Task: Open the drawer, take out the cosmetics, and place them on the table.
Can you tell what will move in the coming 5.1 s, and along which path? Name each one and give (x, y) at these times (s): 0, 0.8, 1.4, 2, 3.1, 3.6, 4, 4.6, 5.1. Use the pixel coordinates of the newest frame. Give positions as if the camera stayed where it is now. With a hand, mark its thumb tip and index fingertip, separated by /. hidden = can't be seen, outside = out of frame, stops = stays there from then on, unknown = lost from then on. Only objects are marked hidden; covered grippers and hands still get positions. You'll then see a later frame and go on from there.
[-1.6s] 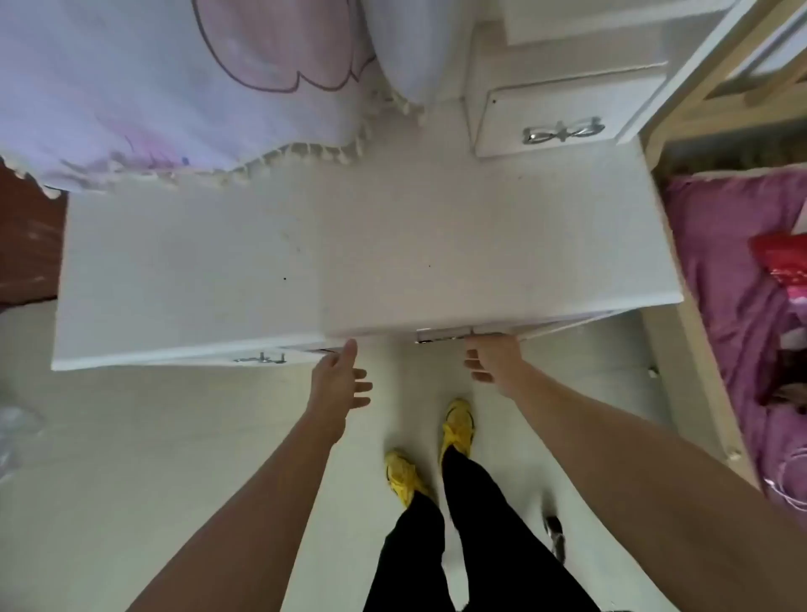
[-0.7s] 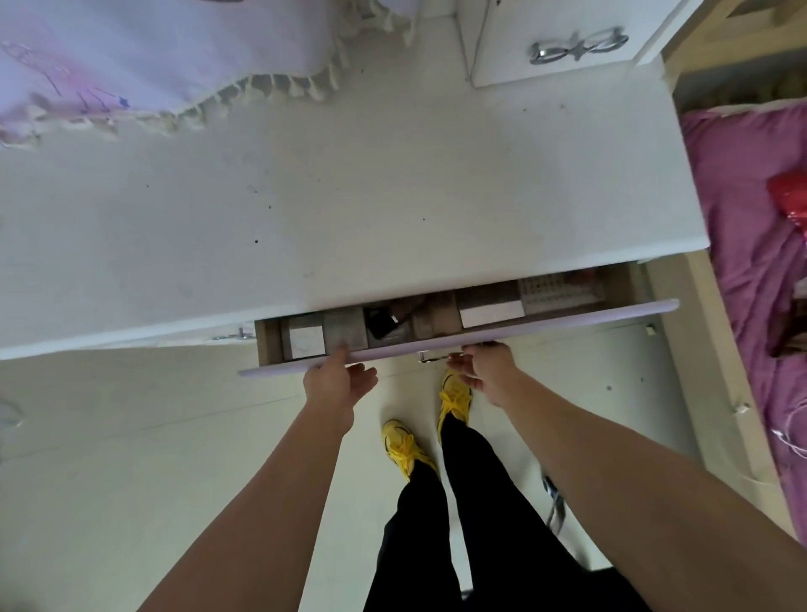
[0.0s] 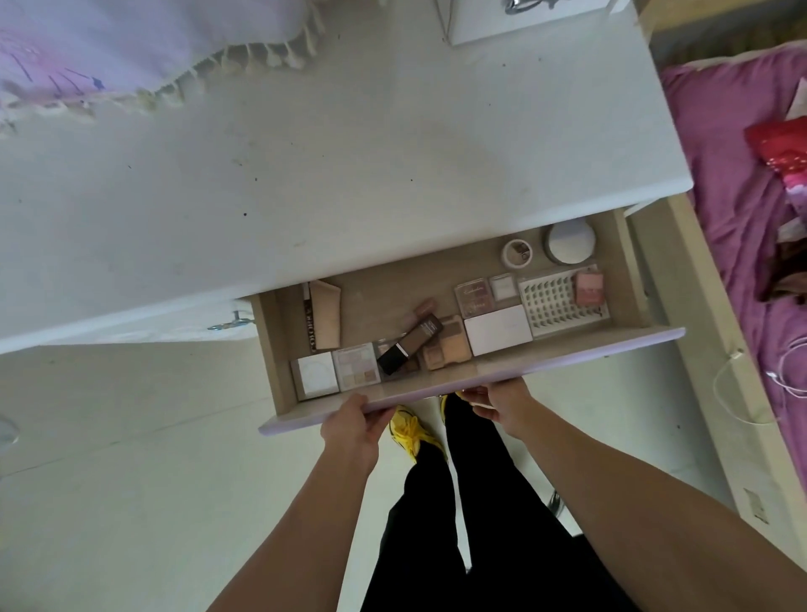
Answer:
foundation bottle with black cap: (410, 343) (410, 343) (421, 341) (434, 351) (57, 312) outside outside (10, 175) outside
mirrored rectangular makeup case: (498, 329) (498, 329) (490, 333) (492, 338) (258, 262) (141, 223) (90, 167) (90, 148) (85, 143)
left hand: (371, 401)/(367, 401) (393, 422)/(393, 432) (417, 353)/(406, 345) (422, 358)/(411, 340) (29, 336)/(28, 316) outside outside (2, 164)/outside (47, 169)/(53, 157)
right hand: (487, 384)/(472, 383) (522, 398)/(529, 411) (511, 338)/(500, 312) (511, 329)/(499, 325) (259, 266)/(276, 261) (132, 224)/(155, 230) (91, 169)/(95, 174) (87, 145)/(117, 155) (188, 160)/(214, 169)

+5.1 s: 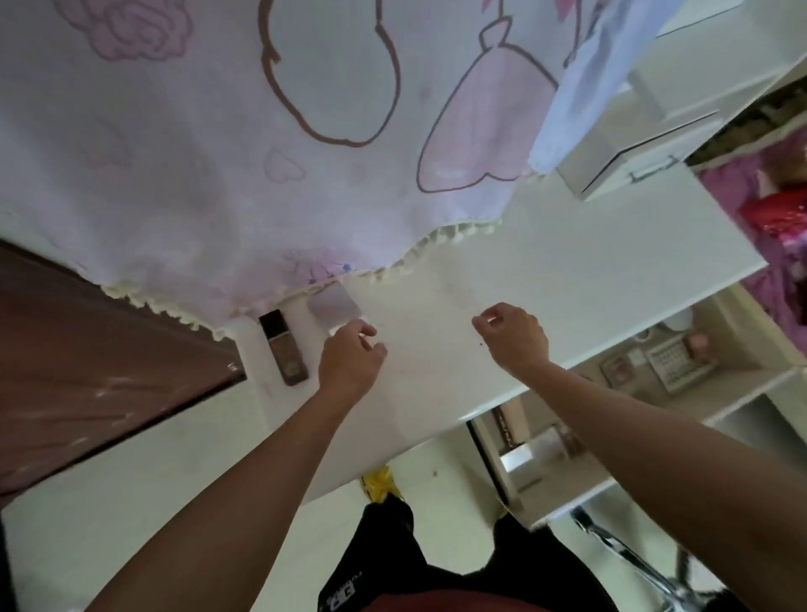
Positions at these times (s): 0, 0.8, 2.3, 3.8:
glossy dark red square compact: (520, 464) (532, 463) (401, 457) (314, 442)
clear pastel eyeshadow palette: (550, 448) (550, 448) (489, 398) (389, 409)
left hand: (381, 344)/(376, 334) (536, 465)/(528, 446) (394, 467)/(398, 451) (469, 425)/(465, 411)
right hand: (477, 317)/(481, 318) (592, 436)/(577, 422) (509, 381)/(491, 374) (533, 387)/(525, 376)

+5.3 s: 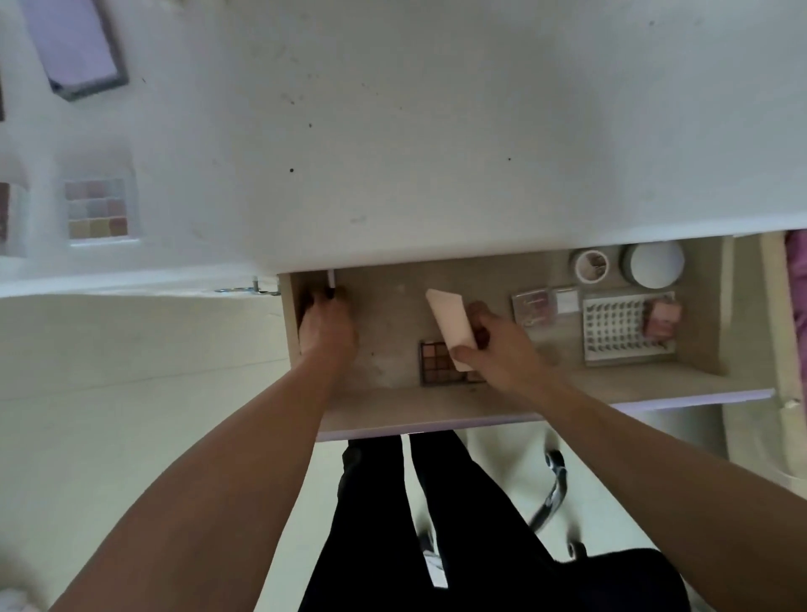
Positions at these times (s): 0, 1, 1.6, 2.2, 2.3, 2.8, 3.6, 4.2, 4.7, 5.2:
slim brown makeup pen: (330, 288) (133, 179) (163, 56) (174, 78) (161, 71) (162, 57) stops
peach cosmetic tube: (453, 328) (317, 237) (202, 210) (190, 192) stops
brown nine-pan eyeshadow palette: (441, 363) (441, 363) (441, 363) (441, 363) (441, 363) (441, 363) (443, 362) (448, 374) (384, 322) (288, 216)
pink lip gloss tube: hidden hidden (467, 315) (467, 315) (467, 315) (467, 315) (478, 322) (499, 326) (492, 308) (439, 181)
left hand: (335, 323)/(337, 300) (114, 182)/(133, 174) (139, 22)/(153, 23) outside outside (384, 253)/(385, 244) (421, 381)/(427, 344) (438, 372)/(441, 371) (355, 343)/(371, 328) (236, 188)/(270, 171)
right hand: (453, 350)/(466, 329) (329, 249)/(345, 237) (195, 222)/(233, 207) (221, 198)/(256, 194) (259, 208)/(291, 210) (495, 338)/(507, 335) (502, 322)/(492, 307) (501, 334)/(501, 303) (492, 322)/(475, 288) (428, 174)/(428, 130)

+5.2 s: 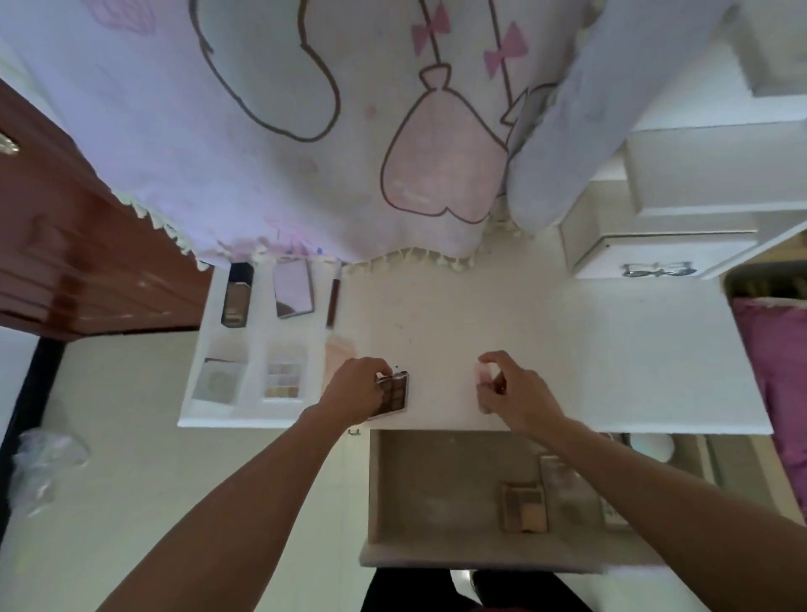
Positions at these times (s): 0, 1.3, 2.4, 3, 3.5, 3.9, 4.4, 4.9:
brown nine-pan eyeshadow palette: (390, 392) (398, 378) (387, 386) stops
pink lip gloss tube: (484, 386) (419, 378) stops
tan contour palette: (523, 507) (523, 507) (525, 504) (522, 517) (486, 438) (469, 391) (463, 388) (475, 387)
small clear four-pan eyeshadow palette: (559, 472) hidden (560, 494) (573, 517) (572, 448) (531, 392) (523, 389) (517, 388)
left hand: (373, 383)/(389, 372) (409, 371)/(403, 376) (513, 517)/(516, 486) (515, 521)/(515, 514) (473, 445)/(486, 434) (457, 385)/(467, 373) (446, 374)/(449, 363) (474, 368)/(475, 359)
right hand: (479, 385)/(479, 358) (526, 423)/(527, 411) (573, 498)/(558, 467) (574, 517)/(573, 509) (578, 448)/(575, 442) (535, 382)/(528, 372) (542, 373)/(536, 370) (577, 377)/(567, 367)

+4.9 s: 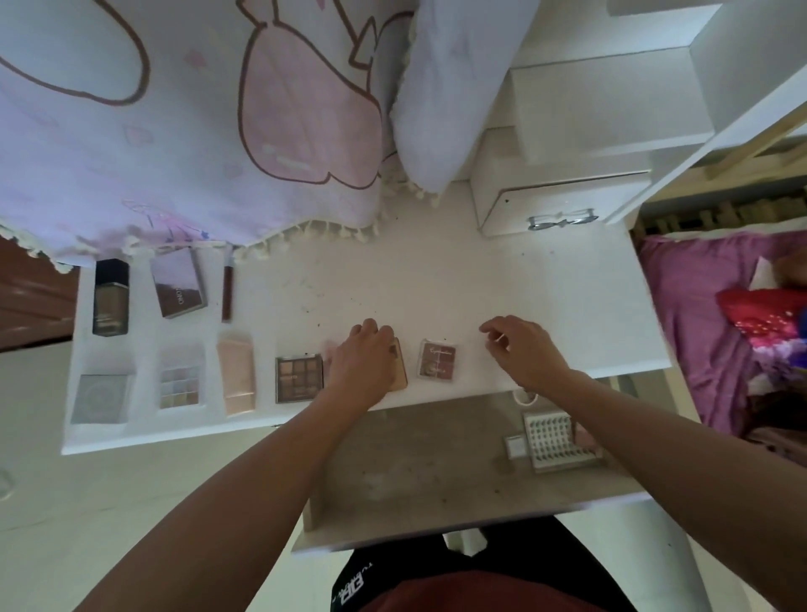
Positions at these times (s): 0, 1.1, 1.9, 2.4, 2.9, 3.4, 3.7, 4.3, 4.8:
false eyelash tray: (561, 439) (561, 439) (569, 446) (559, 428) (527, 367) (519, 363) (530, 362) (521, 339) (521, 342)
pink blush compact: (585, 435) (592, 434) (603, 454) (625, 409) (615, 379) (608, 346) (597, 343) (598, 336) (597, 336)
left hand: (386, 348)/(388, 337) (546, 445)/(535, 419) (547, 438)/(541, 430) (525, 420)/(525, 409) (500, 341)/(504, 337) (485, 327)/(482, 325) (543, 356)/(519, 320) (539, 382)/(532, 352) (515, 475)/(502, 457)
right hand: (492, 342)/(483, 333) (603, 437)/(590, 422) (601, 460)/(595, 454) (627, 406)/(620, 403) (621, 379)/(616, 371) (623, 337)/(607, 323) (606, 337)/(594, 318) (615, 355)/(609, 332) (586, 421)/(567, 390)

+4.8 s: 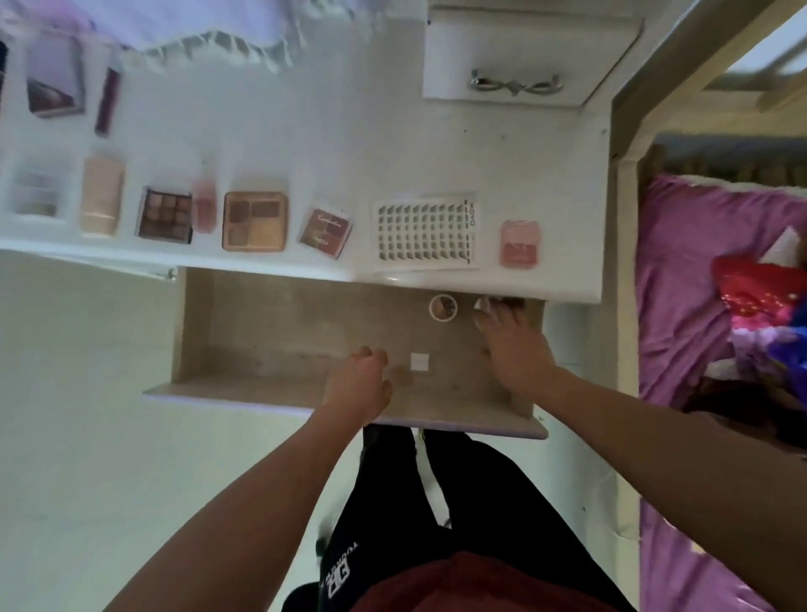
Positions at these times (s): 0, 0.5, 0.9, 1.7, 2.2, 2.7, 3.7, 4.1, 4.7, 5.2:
small round white-rimmed pot: (443, 307) (443, 307) (441, 320) (387, 371) (433, 184) (464, 139) (457, 147) stops
round powder jar with white lid: (494, 308) (476, 360) (475, 383) (500, 351) (545, 194) (536, 165) stops
tiny white square case: (419, 362) (419, 362) (419, 362) (419, 362) (419, 362) (419, 362) (419, 362) (418, 365) (407, 384) (407, 241)
left hand: (387, 380)/(384, 362) (410, 343)/(410, 323) (436, 335)/(441, 306) (403, 391)/(389, 360) (446, 201)/(432, 165) (472, 157)/(459, 126) (324, 386)/(323, 372) (345, 416)/(324, 412) (340, 417)/(328, 406) (304, 309)/(303, 296)
right hand: (487, 347)/(479, 312) (467, 369)/(479, 341) (465, 386)/(478, 358) (505, 338)/(507, 341) (557, 185)/(563, 185) (551, 150)/(561, 145) (432, 371)/(433, 369) (414, 373)/(419, 348) (413, 383)/(415, 385) (413, 237)/(415, 229)

